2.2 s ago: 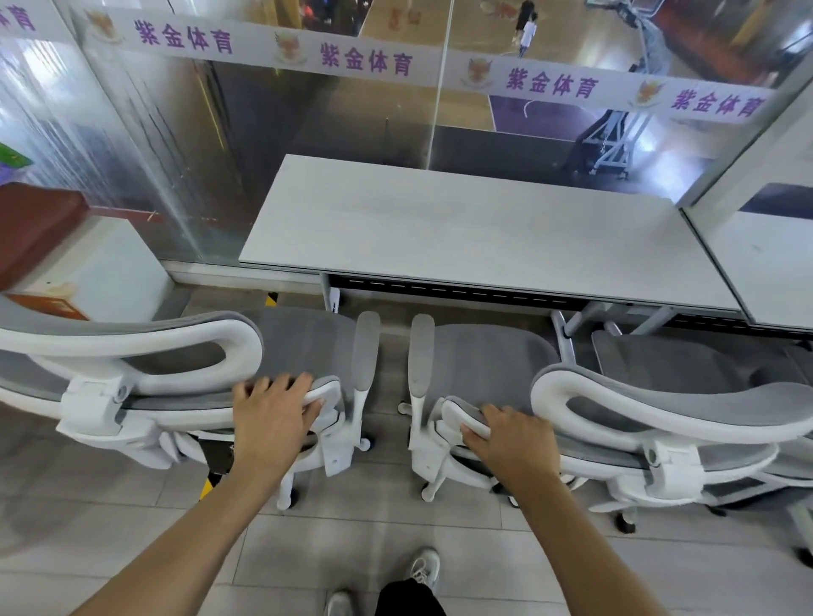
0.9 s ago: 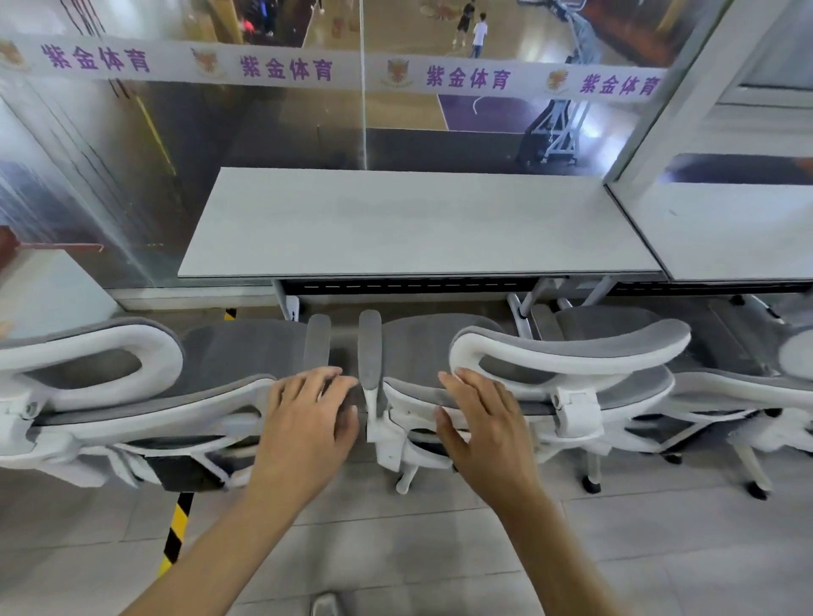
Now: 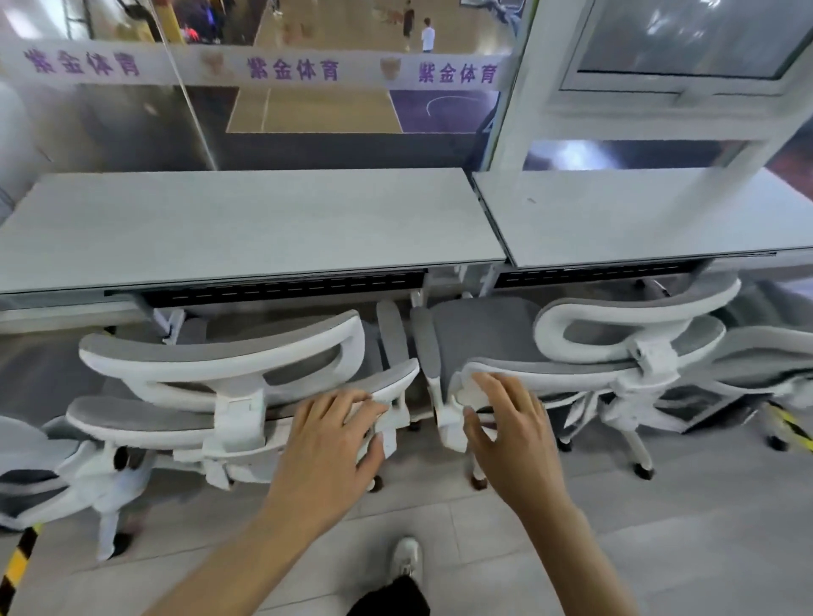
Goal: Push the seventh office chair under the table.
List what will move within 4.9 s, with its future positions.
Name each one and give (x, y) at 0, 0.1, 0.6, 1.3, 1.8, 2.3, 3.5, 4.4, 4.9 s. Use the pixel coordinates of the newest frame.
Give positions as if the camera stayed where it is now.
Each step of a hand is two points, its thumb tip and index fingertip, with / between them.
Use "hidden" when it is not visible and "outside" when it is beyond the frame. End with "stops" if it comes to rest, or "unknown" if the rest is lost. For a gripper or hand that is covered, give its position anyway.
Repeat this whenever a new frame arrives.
gray and white office chair: (241, 406) (241, 406) (267, 396) (269, 400) (271, 392) (273, 389) (290, 380) (297, 375) (304, 372)
gray and white office chair: (578, 362) (578, 362) (581, 364) (595, 338) (586, 372) (609, 374) (604, 358) stops
left hand: (376, 438)/(382, 415) (394, 416)/(396, 391) (415, 379)/(402, 369) (413, 381)/(403, 368) (415, 381)/(404, 368) (410, 384)/(397, 374) (415, 383)/(401, 377) (402, 404)/(400, 377) (404, 400)/(401, 378)
right hand: (471, 414)/(476, 379) (482, 393)/(484, 357) (492, 383)/(511, 373) (519, 339)/(538, 337) (495, 366)/(513, 360) (522, 386)/(540, 384) (520, 367)/(524, 351) (525, 385)/(526, 363) (522, 381)/(524, 361)

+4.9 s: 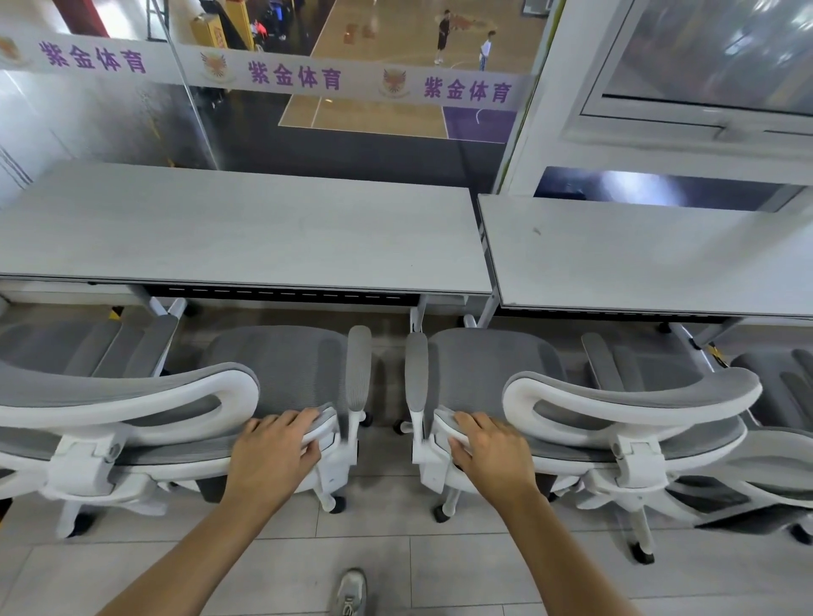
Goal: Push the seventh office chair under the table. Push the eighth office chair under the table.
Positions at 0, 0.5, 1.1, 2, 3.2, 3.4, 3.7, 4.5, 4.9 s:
gray and white office chair: (175, 419) (191, 430) (191, 430) hidden hidden hidden hidden hidden hidden
gray and white office chair: (574, 425) (555, 424) (555, 424) (555, 424) (555, 424) (555, 424) (555, 424) (626, 433) (653, 443)
gray and white office chair: (752, 470) (752, 470) (752, 470) (752, 470) outside outside outside outside outside
left hand: (310, 453)/(311, 428) (375, 439)/(383, 416) (786, 613)/(767, 563) outside outside outside outside (733, 442)/(719, 418) (716, 455)/(709, 446)
right hand: (455, 447)/(461, 425) (468, 423)/(474, 389) outside outside outside outside outside outside outside

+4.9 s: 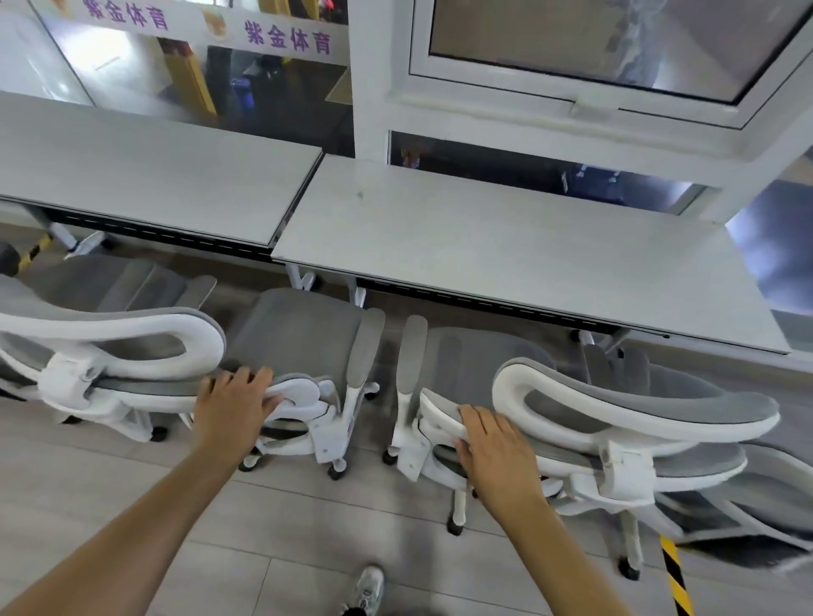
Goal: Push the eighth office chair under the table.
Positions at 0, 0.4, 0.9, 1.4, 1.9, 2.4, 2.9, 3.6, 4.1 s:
gray and white office chair: (178, 375) (178, 372) (542, 476) stops
gray and white office chair: (756, 495) (756, 495) (756, 495) (756, 495) (756, 495) outside outside outside outside
left hand: (269, 406)/(255, 393) (267, 405)/(252, 390) (333, 392)/(334, 378) (638, 464)/(633, 432) outside (722, 484)/(710, 450) (710, 477)/(707, 456) (734, 486)/(711, 460) (735, 488)/(707, 463)
right hand: (457, 446)/(463, 417) (457, 447)/(463, 418) (468, 421)/(469, 389) (738, 487)/(754, 438) outside outside outside outside outside

